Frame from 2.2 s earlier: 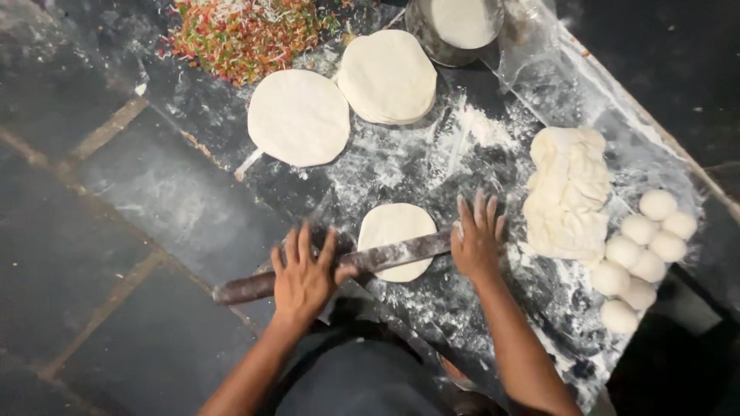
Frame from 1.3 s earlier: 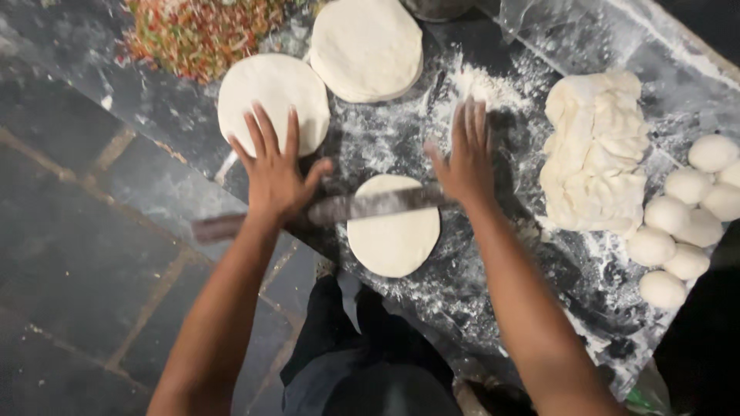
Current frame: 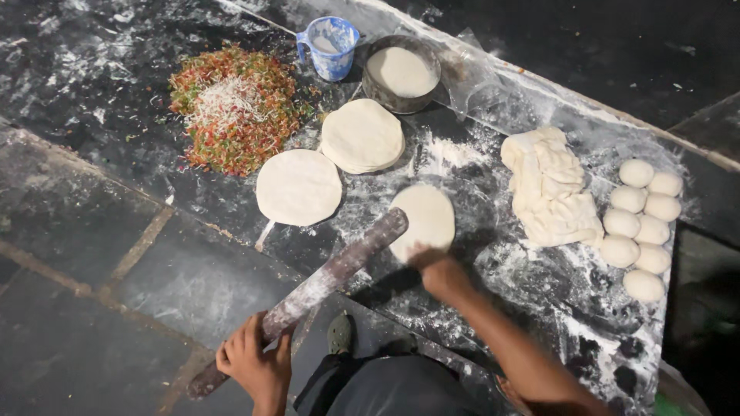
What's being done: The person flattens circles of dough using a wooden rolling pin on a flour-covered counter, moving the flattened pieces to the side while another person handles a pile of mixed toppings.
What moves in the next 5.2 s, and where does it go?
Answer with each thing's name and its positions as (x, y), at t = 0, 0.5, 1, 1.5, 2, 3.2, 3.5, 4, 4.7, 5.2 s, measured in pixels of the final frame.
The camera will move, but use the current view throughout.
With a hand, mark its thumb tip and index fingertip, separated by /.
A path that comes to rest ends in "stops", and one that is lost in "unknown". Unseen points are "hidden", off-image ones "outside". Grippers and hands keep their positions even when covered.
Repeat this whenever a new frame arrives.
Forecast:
long dark wooden rolling pin: (306, 296) (322, 301) (361, 307) (356, 264) (358, 286) (371, 299) (373, 296) (374, 292) (378, 300) (357, 307)
flat round dough disc: (421, 223) (437, 267) (411, 289) (400, 274) (392, 273) (325, 163) (310, 181) (302, 179) (314, 177) (290, 198)
left hand: (288, 333)/(258, 315) (306, 333)/(280, 314) (341, 332)/(326, 304) (343, 227)/(310, 193) (352, 288)/(311, 246) (348, 310)/(343, 293) (351, 300)/(347, 286) (363, 314)/(350, 291) (367, 316)/(358, 294) (343, 325)/(325, 301)
right hand: (427, 263)/(413, 254) (410, 271)/(429, 249) (463, 288)/(480, 260) (427, 207)/(450, 175) (419, 259)/(430, 228) (352, 150)/(351, 134) (333, 173)/(333, 165) (320, 221)/(313, 198) (326, 212)/(321, 192) (476, 210)/(486, 192)

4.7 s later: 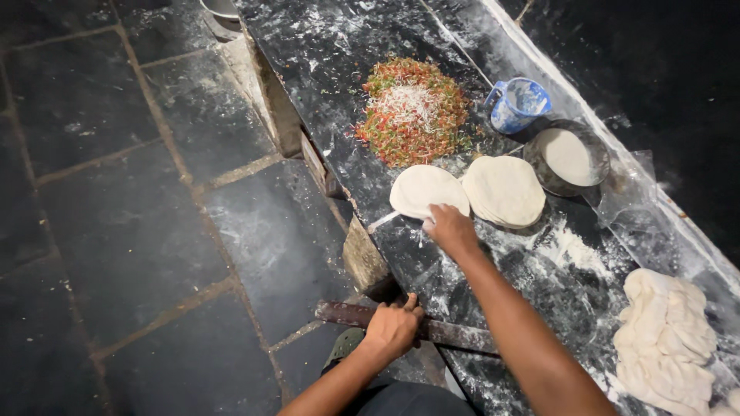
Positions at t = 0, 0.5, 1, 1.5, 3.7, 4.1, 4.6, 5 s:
long dark wooden rolling pin: (430, 330) (407, 326) (406, 340) (407, 337) (434, 315) (445, 299) (439, 311) (433, 353)
white dough portion: outside outside outside (658, 330) (478, 326) (481, 315) (477, 321) (472, 341)
left hand: (413, 339)/(415, 314) (389, 334)/(383, 303) (392, 347)/(386, 318) (391, 342)/(386, 318) (411, 328)/(404, 300) (454, 286)/(436, 238) (447, 295)/(426, 249) (420, 358)/(428, 326)
right hand: (423, 227)/(427, 208) (567, 301)/(585, 290) outside (605, 321)/(632, 316) (551, 320)/(556, 310) (517, 292)/(542, 268) (510, 307)/(532, 288) (492, 404)/(532, 368)

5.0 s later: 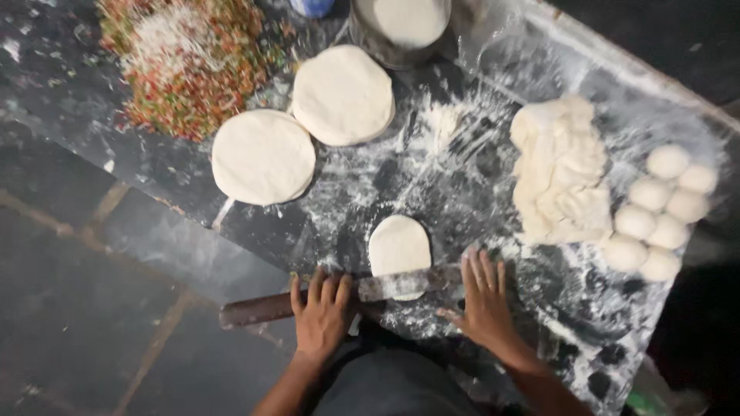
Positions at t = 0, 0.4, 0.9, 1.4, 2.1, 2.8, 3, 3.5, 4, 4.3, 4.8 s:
long dark wooden rolling pin: (363, 290) (345, 299) (302, 293) (298, 285) (305, 276) (351, 267) (360, 257) (355, 300) (350, 283) (362, 309) (319, 328)
white dough portion: (400, 257) (408, 245) (412, 185) (410, 233) (397, 246) (406, 253) (407, 242) (401, 271) (405, 256) (403, 261) (473, 144)
left hand: (353, 301)/(347, 270) (324, 308)/(326, 283) (293, 310)/(264, 292) (295, 313)/(261, 297) (306, 303)/(271, 285) (337, 290)/(316, 259) (362, 259)/(336, 215) (370, 316)/(328, 258) (369, 285)/(327, 229) (347, 330)/(352, 299) (304, 350)/(297, 325)
right hand: (437, 305)/(464, 253) (420, 227)/(415, 212) (415, 206)/(406, 197) (425, 241)/(436, 227) (407, 272)/(398, 271) (448, 262)/(473, 231) (458, 223)/(482, 187) (427, 286)/(453, 230) (440, 257)/(464, 197) (431, 278)/(446, 238) (488, 169)/(483, 147)

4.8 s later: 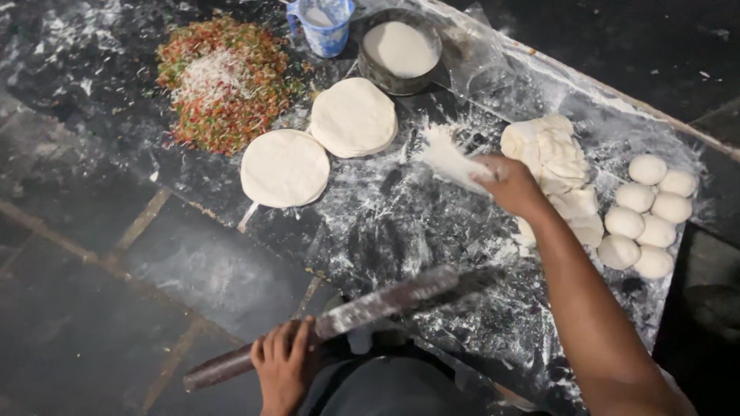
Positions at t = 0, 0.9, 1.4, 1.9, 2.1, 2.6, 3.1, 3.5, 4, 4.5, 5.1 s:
long dark wooden rolling pin: (328, 324) (361, 292) (362, 316) (371, 282) (378, 315) (374, 334) (317, 316) (314, 306) (399, 289) (396, 281) (396, 313)
white dough portion: (459, 165) (401, 258) (408, 279) (411, 264) (410, 277) (441, 263) (471, 253) (439, 265) (441, 267) (436, 261) (439, 259)
left hand: (314, 345)/(309, 317) (355, 298)/(343, 264) (374, 333)/(342, 279) (394, 300)/(366, 247) (378, 348)/(385, 303) (354, 357)/(374, 322) (308, 348)/(301, 316) (318, 340)/(300, 307) (397, 283)/(396, 247) (391, 278)/(362, 228) (373, 318)/(374, 293)
right hand: (472, 184)/(467, 167) (433, 251)/(449, 212) (430, 330)/(452, 269) (442, 249)/(471, 208) (451, 318)/(475, 275) (458, 246)/(459, 233) (437, 276)/(439, 267) (430, 262)/(465, 231) (483, 259)/(495, 229) (460, 290)/(490, 244) (452, 240)/(453, 227)

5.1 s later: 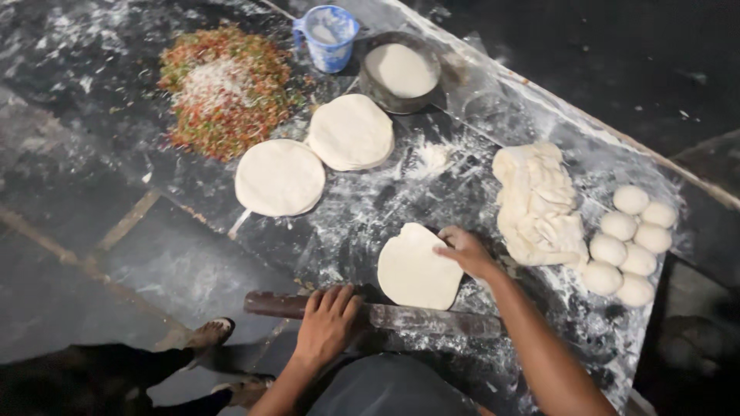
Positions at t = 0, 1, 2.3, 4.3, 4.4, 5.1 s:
long dark wooden rolling pin: (376, 315) (373, 314) (378, 325) (303, 298) (308, 305) (350, 279)
white dough portion: (420, 268) (281, 178) (288, 199) stops
white dough portion: (601, 277) (601, 277) (595, 292) (402, 285) (407, 286) (393, 276)
left hand: (353, 319)/(356, 295) (355, 312)/(358, 296) (359, 339)/(352, 304) (303, 337)/(277, 314) (312, 326)/(291, 307) (342, 243)/(311, 208)
right hand: (433, 251)/(435, 239) (307, 213)/(290, 198) (575, 285)/(601, 278) (357, 342)/(386, 297) (374, 318)/(397, 289) (405, 242)/(433, 211)

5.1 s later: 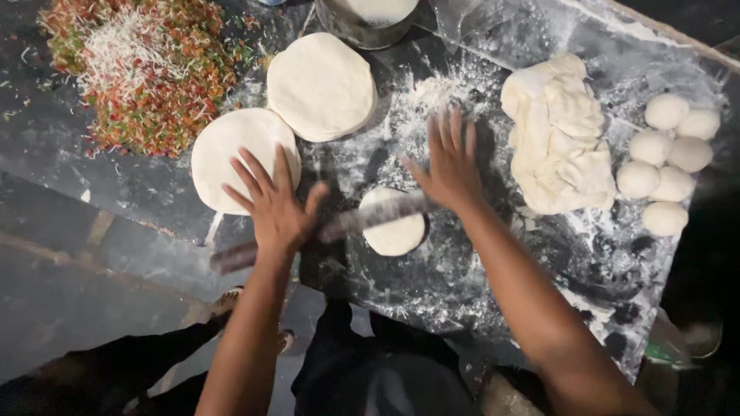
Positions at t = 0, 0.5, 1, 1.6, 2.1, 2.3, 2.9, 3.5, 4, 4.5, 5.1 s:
long dark wooden rolling pin: (343, 224) (347, 214) (361, 256) (318, 287) (315, 293) (309, 288) (293, 285) (279, 288) (351, 219) (355, 236) (371, 282)
white dough portion: (392, 221) (395, 217) (392, 198) (445, 89) (440, 106) (398, 175) (432, 93) (402, 218) (400, 217) (398, 221) (405, 227)
left hand: (325, 187)/(276, 149) (339, 171)/(282, 129) (343, 271)/(334, 245) (307, 304)/(284, 287) (298, 314)/(269, 298) (298, 310)/(267, 295) (298, 305)/(261, 298) (288, 303)/(254, 292) (341, 206)/(297, 158) (352, 232)/(308, 187) (348, 299)/(339, 272)
right hand: (403, 166)/(433, 118) (406, 161)/(430, 113) (387, 191)/(390, 144) (429, 130)/(431, 106) (413, 140)/(409, 114) (414, 231)/(409, 204) (445, 110)/(443, 80) (449, 219)/(437, 207) (430, 155)/(459, 111) (428, 193)/(449, 143) (447, 288)/(474, 226)

